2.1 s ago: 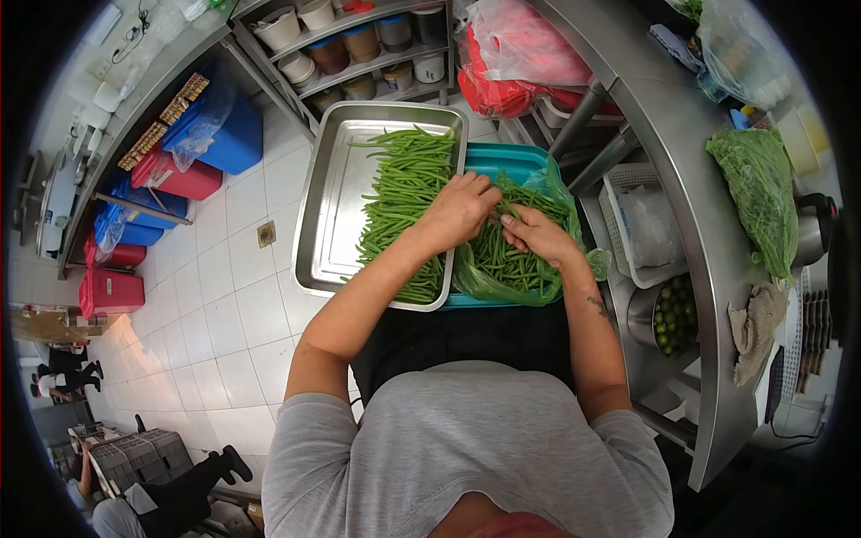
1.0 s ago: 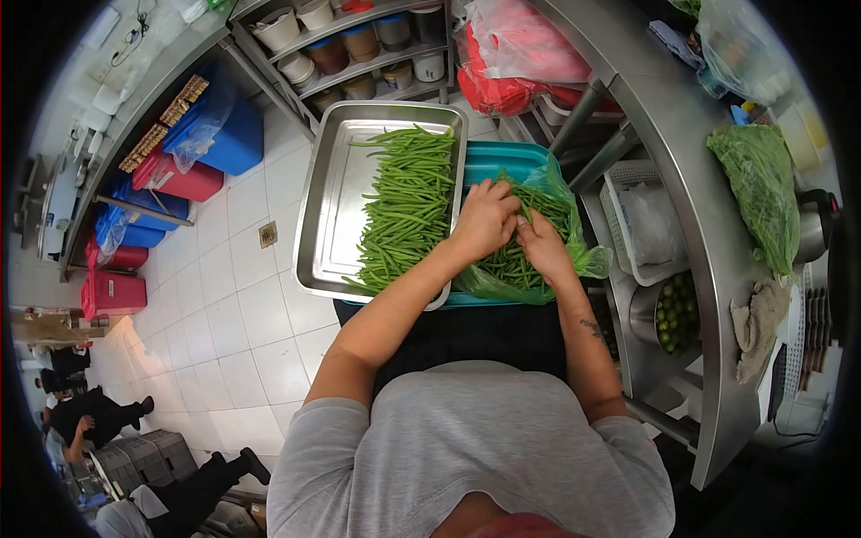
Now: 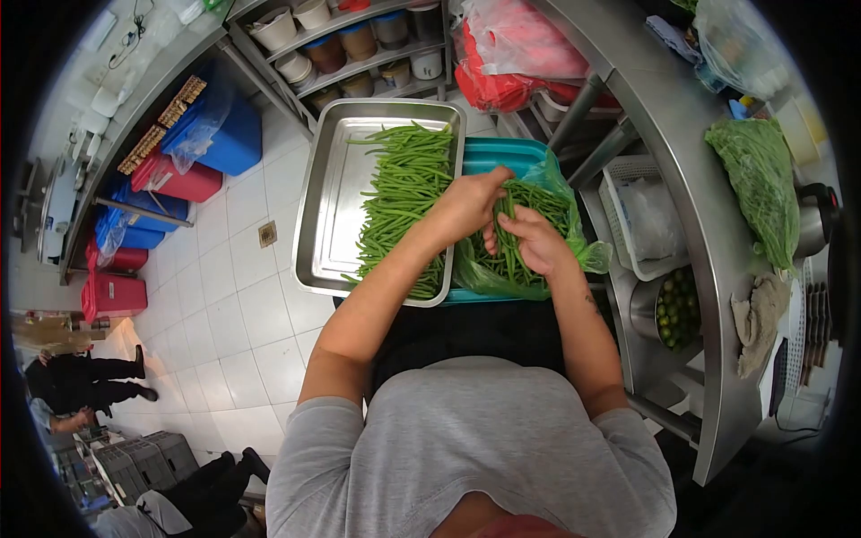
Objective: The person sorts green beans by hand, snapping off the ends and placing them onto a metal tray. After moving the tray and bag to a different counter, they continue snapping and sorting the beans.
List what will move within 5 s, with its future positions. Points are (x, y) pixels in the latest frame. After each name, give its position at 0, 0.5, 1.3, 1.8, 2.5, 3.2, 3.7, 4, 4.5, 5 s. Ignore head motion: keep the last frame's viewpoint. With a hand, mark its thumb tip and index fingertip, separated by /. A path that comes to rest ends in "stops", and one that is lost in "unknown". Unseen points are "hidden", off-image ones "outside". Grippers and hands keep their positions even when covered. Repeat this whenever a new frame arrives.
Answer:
bunch of green beans: (509, 215) (516, 201) (526, 192) (534, 186) (526, 189) (521, 191) (530, 186) (525, 190) (534, 185) (416, 139)
left hand: (500, 195)/(507, 179) (496, 218)/(496, 205) (490, 205)/(487, 209) (494, 232)/(487, 228) (505, 216)/(501, 210) (490, 200)/(493, 191) (495, 219)/(502, 219) (496, 206)/(490, 217) (512, 226)/(515, 232) (513, 252)/(515, 233)
right hand: (503, 214)/(490, 217) (521, 182)/(511, 181) (541, 173)/(529, 171) (561, 165)/(547, 160) (546, 169)/(534, 165) (523, 182)/(514, 181) (548, 168)/(537, 166) (537, 175)/(527, 174) (555, 167)/(542, 166) (421, 146)/(424, 132)

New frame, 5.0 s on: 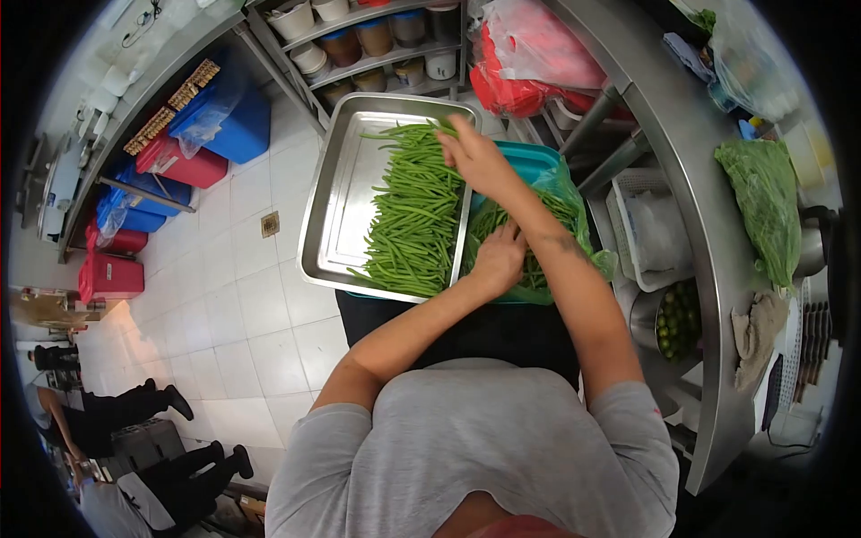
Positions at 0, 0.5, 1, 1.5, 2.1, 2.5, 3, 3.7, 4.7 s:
small bunch of green beans: hidden hidden hidden (539, 238) (523, 210) (521, 218) (523, 226) (526, 231) (537, 207)
left hand: (522, 255)/(524, 236) (496, 237)/(490, 224) (502, 245)/(497, 225) (504, 222)/(500, 207) (525, 226)/(525, 219) (517, 213)/(516, 209) (512, 222)/(512, 215) (511, 217)/(511, 212) (511, 205)/(509, 210)
right hand: (439, 144)/(443, 131) (507, 189)/(503, 188) (538, 234)/(531, 224) (541, 232)/(534, 232) (531, 225)/(527, 199) (523, 225)/(511, 224) (527, 228)/(527, 228) (531, 234)/(529, 232) (544, 192)/(533, 194)

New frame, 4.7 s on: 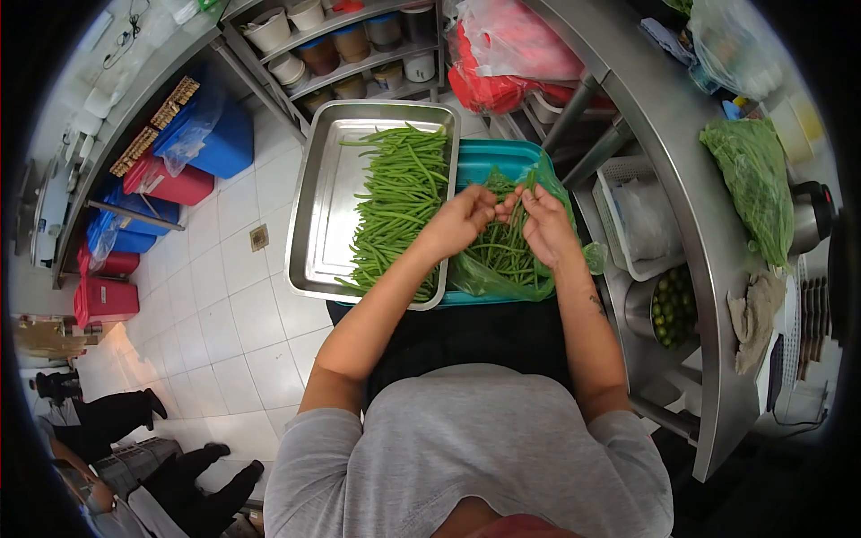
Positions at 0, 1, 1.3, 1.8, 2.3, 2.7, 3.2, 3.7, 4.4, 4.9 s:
stainless steel tray: (374, 203) (374, 203) (374, 203) (374, 203) (371, 203) (366, 203) (342, 215) (328, 221) stops
teal plastic tray: (484, 222) (484, 222) (484, 222) (484, 222) (478, 220) (472, 219) (444, 227) (440, 228) (430, 227) (430, 227)
green plastic bag of beans: (511, 239) (511, 239) (511, 239) (511, 239) (510, 235) (502, 234) (475, 239) (471, 238) (456, 236) (456, 236)
small bunch of green beans: (522, 203) (529, 198) (521, 191) (396, 172) (401, 172) hidden hidden hidden hidden hidden
left hand: (494, 204)/(493, 209) (498, 219)/(493, 225) (505, 242)/(505, 233) (388, 220)/(384, 212) (286, 217)/(308, 223) (318, 241)/(326, 239) (303, 265)/(312, 262) (223, 269)/(225, 264) (463, 266)/(466, 242) (451, 241)/(447, 225)
right hand: (527, 188)/(515, 190) (526, 190)/(518, 189) (521, 176)/(511, 172) (392, 179)/(386, 166) (561, 185)/(571, 189) (552, 187)/(555, 195) (523, 184)/(531, 190) (521, 186)/(529, 177) (504, 260)/(502, 252) (495, 237)/(487, 225)

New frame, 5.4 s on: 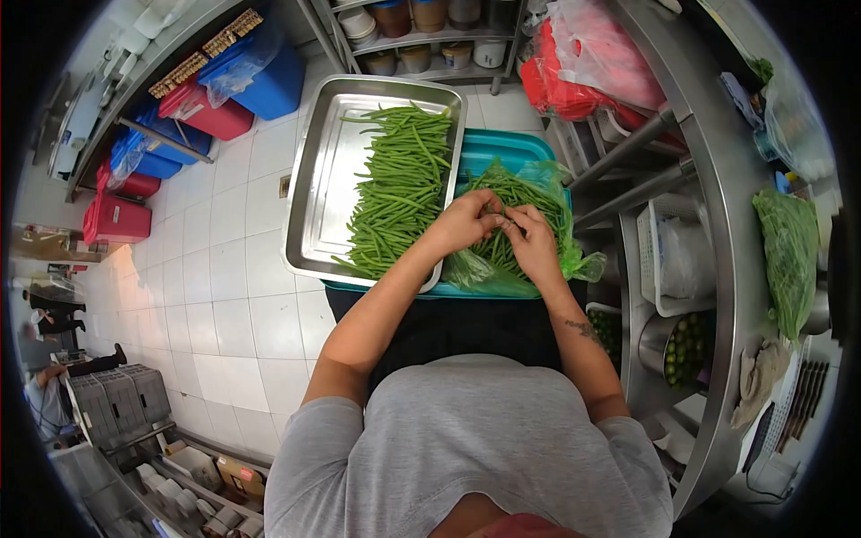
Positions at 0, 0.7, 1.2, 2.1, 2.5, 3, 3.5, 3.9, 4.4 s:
handful of green beans: (504, 218) (491, 199) (501, 207) (506, 215) (508, 215) (520, 223) (518, 207) (529, 204) (524, 202)
left hand: (501, 221)/(497, 211) (494, 195)/(494, 192) (476, 207)/(477, 215) (490, 221)/(495, 208) (498, 208)/(497, 205) (486, 192)/(482, 193) (498, 206)/(496, 213) (511, 234)/(501, 223) (478, 218)/(478, 224)
right hand: (502, 222)/(505, 208) (490, 211)/(485, 200) (501, 199)/(487, 195) (507, 221)/(508, 210) (510, 221)/(515, 224) (515, 220)/(507, 220) (518, 205)/(507, 206) (535, 177)/(523, 179) (531, 188)/(515, 185)

